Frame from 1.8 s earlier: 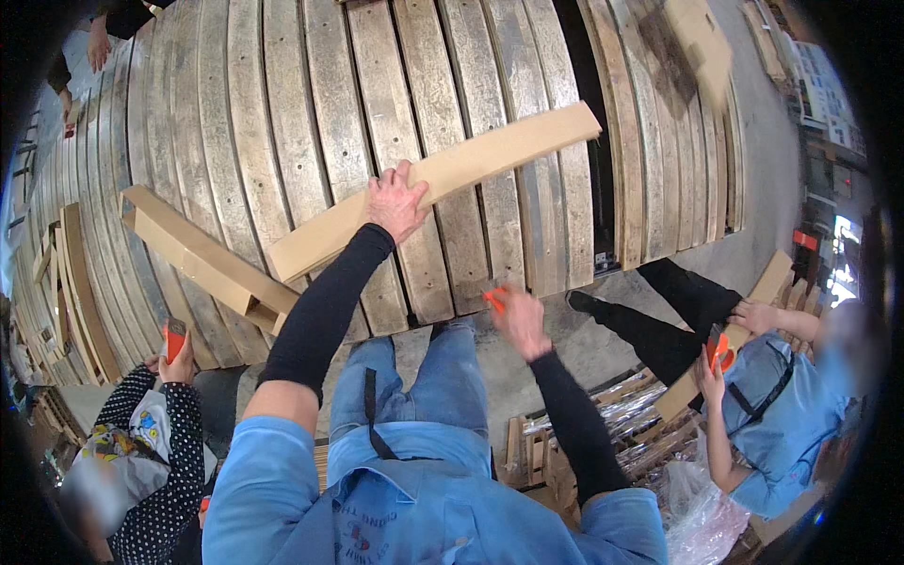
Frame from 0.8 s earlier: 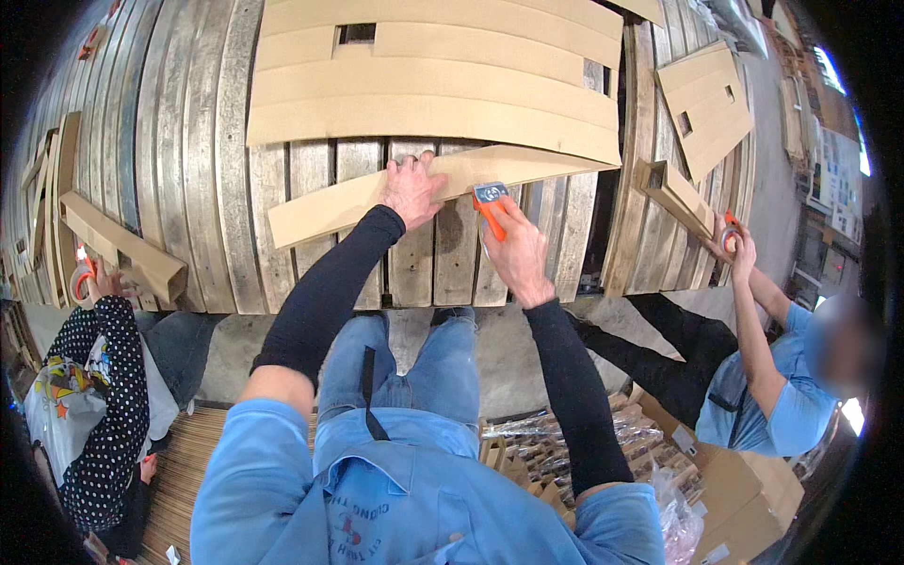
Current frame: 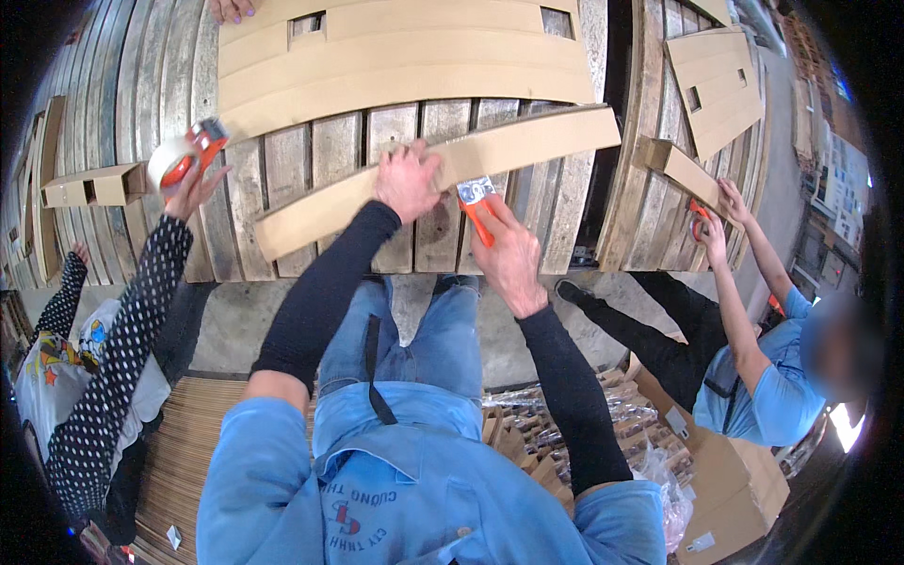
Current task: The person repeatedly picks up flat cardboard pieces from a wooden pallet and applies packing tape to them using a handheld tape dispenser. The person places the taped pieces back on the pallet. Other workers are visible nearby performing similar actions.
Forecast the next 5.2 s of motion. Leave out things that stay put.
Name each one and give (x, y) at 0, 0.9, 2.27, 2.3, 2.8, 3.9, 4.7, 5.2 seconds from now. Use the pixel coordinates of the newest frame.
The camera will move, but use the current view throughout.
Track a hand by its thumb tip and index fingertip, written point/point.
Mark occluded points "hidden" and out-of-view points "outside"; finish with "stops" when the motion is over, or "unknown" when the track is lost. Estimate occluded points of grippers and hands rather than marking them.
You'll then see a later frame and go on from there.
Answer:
orange tape dispenser: (479, 206) (488, 213) (623, 282) (630, 284) (683, 255) (671, 256) (633, 296) (593, 270)
folded cardboard sleeve with cutouts: (442, 165) (464, 172) (460, 254) stops
creased cardboard piece with two cutouts: (715, 89) (715, 89) (715, 89) (715, 89) (721, 96) (733, 220) (590, 246) (595, 238)
left hand: (438, 199)/(429, 165) (485, 196)/(470, 169) (633, 174)/(636, 145) (650, 172)/(654, 144) (669, 141)/(683, 126) (659, 311)/(680, 300) (435, 292)/(444, 290) (526, 219)/(524, 192)
right hand: (478, 232)/(478, 206) (486, 223)/(487, 214) (626, 291)/(621, 269) (635, 290)/(631, 268) (686, 251)/(683, 239) (670, 254)/(665, 244) (631, 301)/(638, 288) (596, 273)/(608, 252)

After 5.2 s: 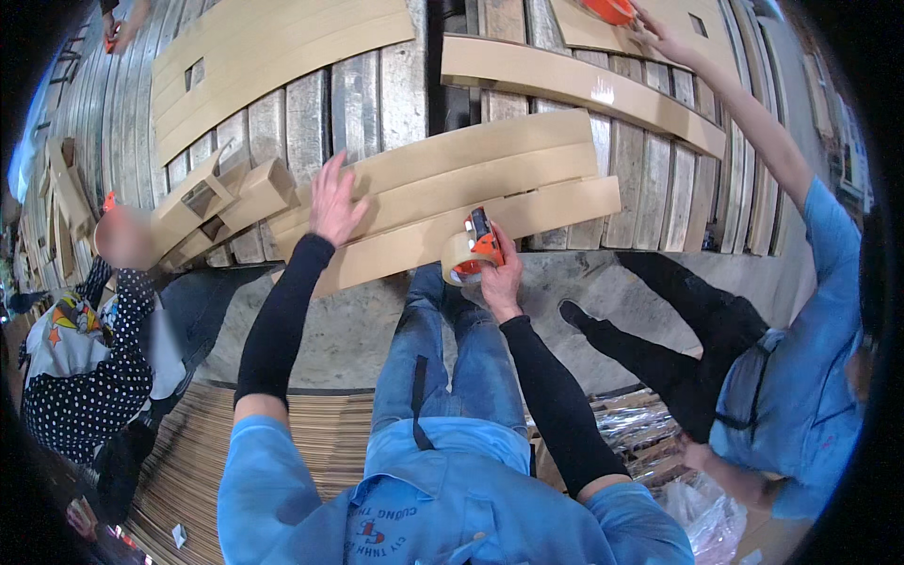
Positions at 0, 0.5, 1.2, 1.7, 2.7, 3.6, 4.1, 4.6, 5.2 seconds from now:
orange tape dispenser: (473, 249) (494, 208) (464, 190) (461, 219) (485, 218) (492, 215) (621, 365) (681, 287) (712, 261)
creased cardboard piece with two cutouts: (445, 201) (474, 197) (423, 202) (413, 204) (425, 180) (446, 165) (436, 154) (513, 134) (513, 134)
creased cardboard piece with two cutouts: (653, 31) (653, 31) (653, 31) (653, 31) (653, 31) (653, 31) (653, 31) (653, 31) (671, 39)
left hand: (365, 196)/(352, 166) (437, 262)/(421, 220) (423, 226)/(424, 209) (427, 226)/(424, 209) (431, 179)/(419, 157) (467, 181)/(459, 156) (400, 208)/(396, 185) (623, 174)/(625, 158) (624, 79)/(637, 62)
right hand: (479, 253)/(492, 223) (491, 210)/(507, 190) (462, 222)/(466, 186) (464, 243)/(462, 225) (483, 248)/(480, 222) (494, 231)/(491, 219) (634, 370)/(627, 358) (686, 300)/(678, 272) (718, 264)/(705, 249)

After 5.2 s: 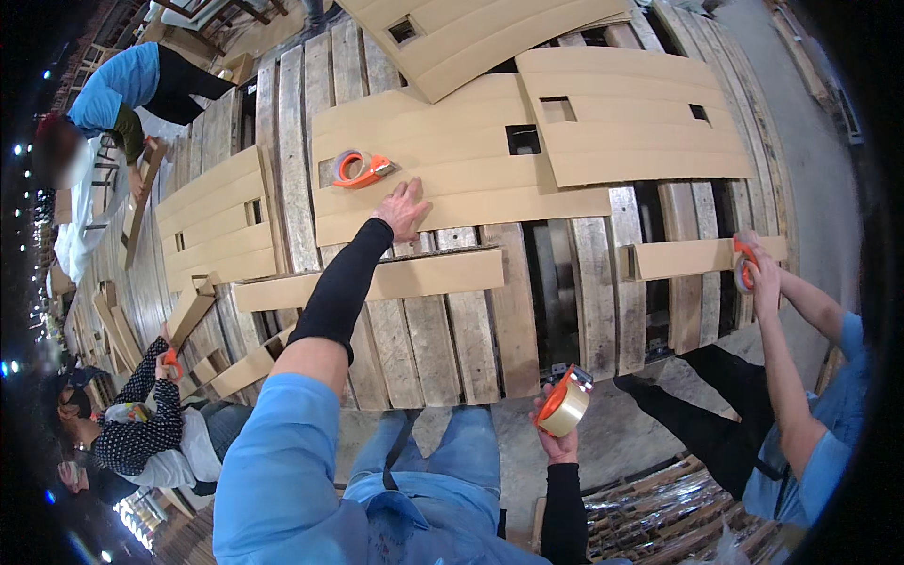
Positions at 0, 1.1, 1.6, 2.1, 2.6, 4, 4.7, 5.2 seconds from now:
orange tape dispenser: (564, 401) (584, 407) (550, 420) (523, 429) (510, 389) (525, 347) (513, 330) (495, 335)
creased cardboard piece with two cutouts: (449, 155) (340, 238) (491, 427) (500, 355) (503, 337) (480, 352) (486, 340) (485, 340)
left hand: (411, 238)/(428, 205) (272, 305)/(283, 295) (429, 496)/(429, 492) (475, 392)/(477, 378) (478, 346)/(450, 311) (472, 380)/(467, 366) (480, 365)/(478, 355) (484, 369)/(482, 358)
right hand: (569, 405)/(559, 386) (573, 413)/(575, 381) (576, 458)/(572, 444) (521, 434)/(528, 417) (512, 394)/(530, 378) (528, 352)/(539, 335) (520, 334)/(529, 301) (505, 351)/(497, 330)

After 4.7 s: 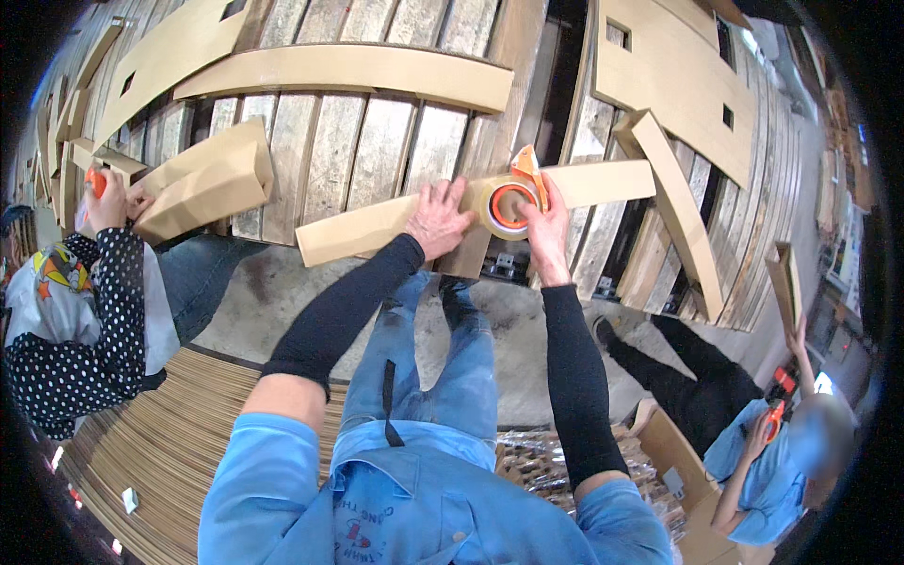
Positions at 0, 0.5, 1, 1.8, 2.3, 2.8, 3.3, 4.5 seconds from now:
orange tape dispenser: (514, 196) (508, 186) (528, 262) (542, 254) (543, 257) (519, 258) (636, 326) (673, 351)
creased cardboard piece with two cutouts: (473, 202) (475, 200) (483, 196) (496, 204) (494, 199) (505, 190) (547, 247) (627, 237)
left hand: (459, 228)/(461, 216) (464, 232)/(468, 218) (470, 230)/(460, 213) (489, 225)/(472, 194) (491, 227)/(491, 197) (516, 214)/(523, 186) (573, 226)/(553, 219) (586, 311)/(585, 238)
right hand: (523, 202)/(540, 174) (514, 207)/(511, 182) (523, 285)/(525, 262) (532, 283)/(536, 256) (536, 282)/(539, 257) (525, 267)/(527, 262) (640, 346)/(629, 309) (674, 372)/(679, 337)

